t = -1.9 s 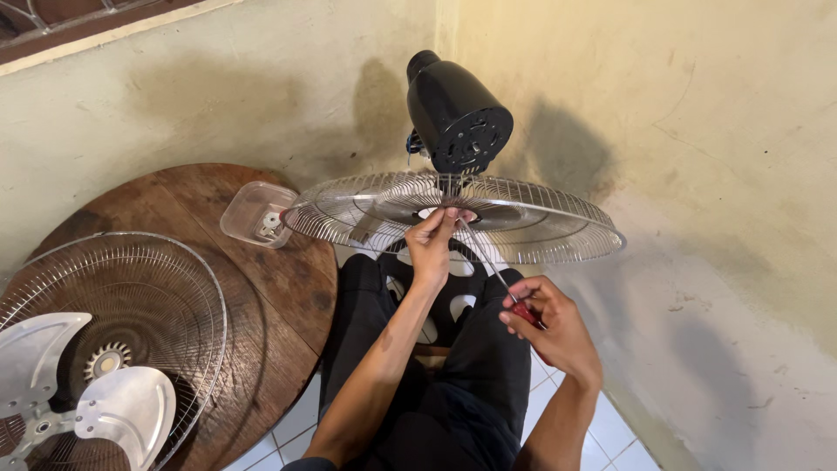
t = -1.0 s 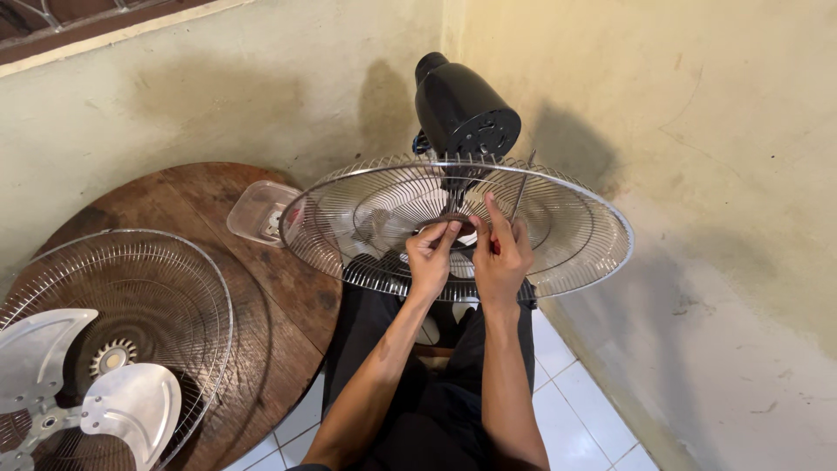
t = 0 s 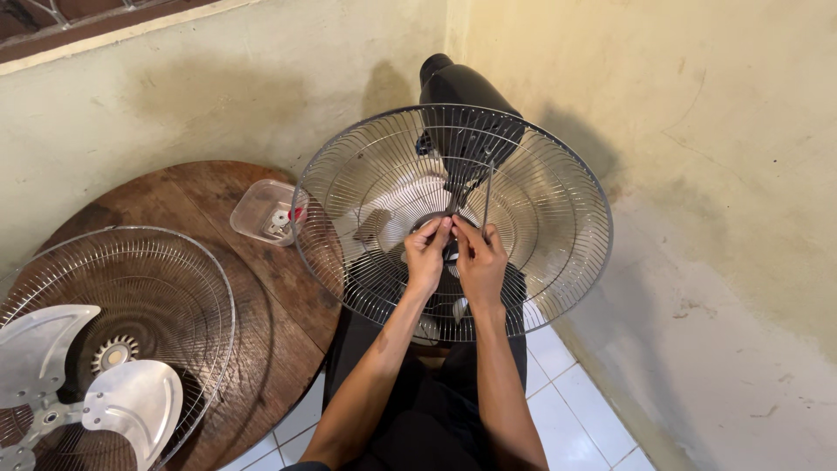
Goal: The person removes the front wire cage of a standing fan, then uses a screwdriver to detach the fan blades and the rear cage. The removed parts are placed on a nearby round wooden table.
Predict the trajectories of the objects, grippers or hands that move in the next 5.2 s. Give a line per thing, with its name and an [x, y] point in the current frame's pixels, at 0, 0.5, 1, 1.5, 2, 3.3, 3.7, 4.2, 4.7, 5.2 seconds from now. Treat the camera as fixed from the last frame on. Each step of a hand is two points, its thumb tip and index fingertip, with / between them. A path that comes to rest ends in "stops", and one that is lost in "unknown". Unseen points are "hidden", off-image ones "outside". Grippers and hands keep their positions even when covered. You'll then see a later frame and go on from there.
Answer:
round wire rear fan cage: [451, 225] [450, 223] [439, 217] [376, 150] [232, 155] [119, 319] [101, 334] [99, 344] [96, 317] [96, 317]
red-handled screwdriver: [485, 216] [486, 214] [484, 208] [454, 156] [320, 159] [185, 242] [170, 262] [177, 271] [261, 205] [288, 202]
left hand: [449, 222]/[458, 224] [445, 222]/[456, 219] [437, 217]/[448, 225] [393, 176]/[397, 180] [278, 171]/[280, 188] [179, 285]/[167, 306] [165, 301]/[152, 314] [164, 308]/[141, 318] [238, 228]/[240, 218] [269, 243]/[279, 227]
right hand: [458, 232]/[458, 216] [459, 228]/[460, 219] [453, 224]/[451, 215] [410, 188]/[410, 179] [303, 204]/[300, 198] [194, 278]/[198, 272] [182, 296]/[185, 291] [187, 303]/[189, 298] [257, 233]/[252, 225] [292, 224]/[282, 219]

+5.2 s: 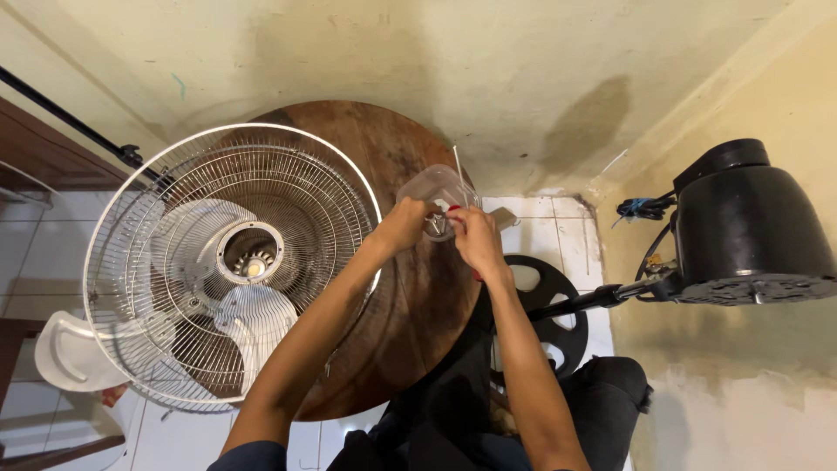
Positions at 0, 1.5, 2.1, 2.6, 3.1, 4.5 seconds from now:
red-handled screwdriver: [464, 199] outside [830, 296] outside outside [812, 287]
black fan motor housing on stand: [752, 235] [737, 217] [717, 226] [710, 221] [717, 224] [703, 243]
black plastic motor end cap: [722, 158] [722, 158] [824, 174] [747, 147] [732, 154] [629, 243]
left hand: [421, 223]/[437, 213] [751, 294]/[776, 213] [708, 239]/[734, 202] [705, 281]/[737, 239] [721, 298]/[755, 255] [659, 276]/[676, 221]
right hand: [456, 223]/[449, 212] [798, 324]/outside [771, 301]/[802, 293] [791, 293]/[825, 275] [783, 300]/[816, 292] [767, 287]/[812, 275]

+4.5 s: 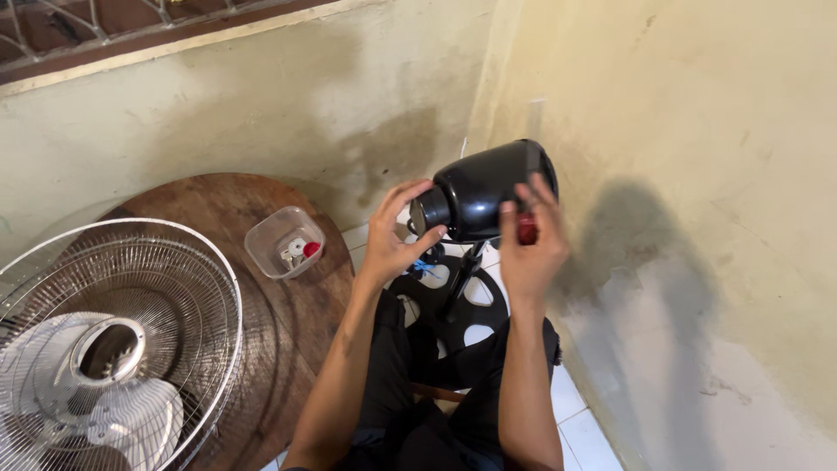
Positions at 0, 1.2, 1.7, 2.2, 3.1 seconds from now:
red-handled screwdriver: [531, 190] [471, 205] [474, 206] [499, 224] [527, 218]
black plastic motor end cap: [429, 212] [441, 209] [433, 189] [405, 230] hidden
left hand: [442, 227]/[430, 181] [457, 219]/[435, 181] [442, 202]/[416, 157] [416, 221]/[410, 200] [470, 243]/[427, 168]
right hand: [509, 202]/[526, 181] [470, 212]/[492, 180] [470, 216]/[493, 185] [487, 230]/[499, 225] [508, 239]/[518, 232]

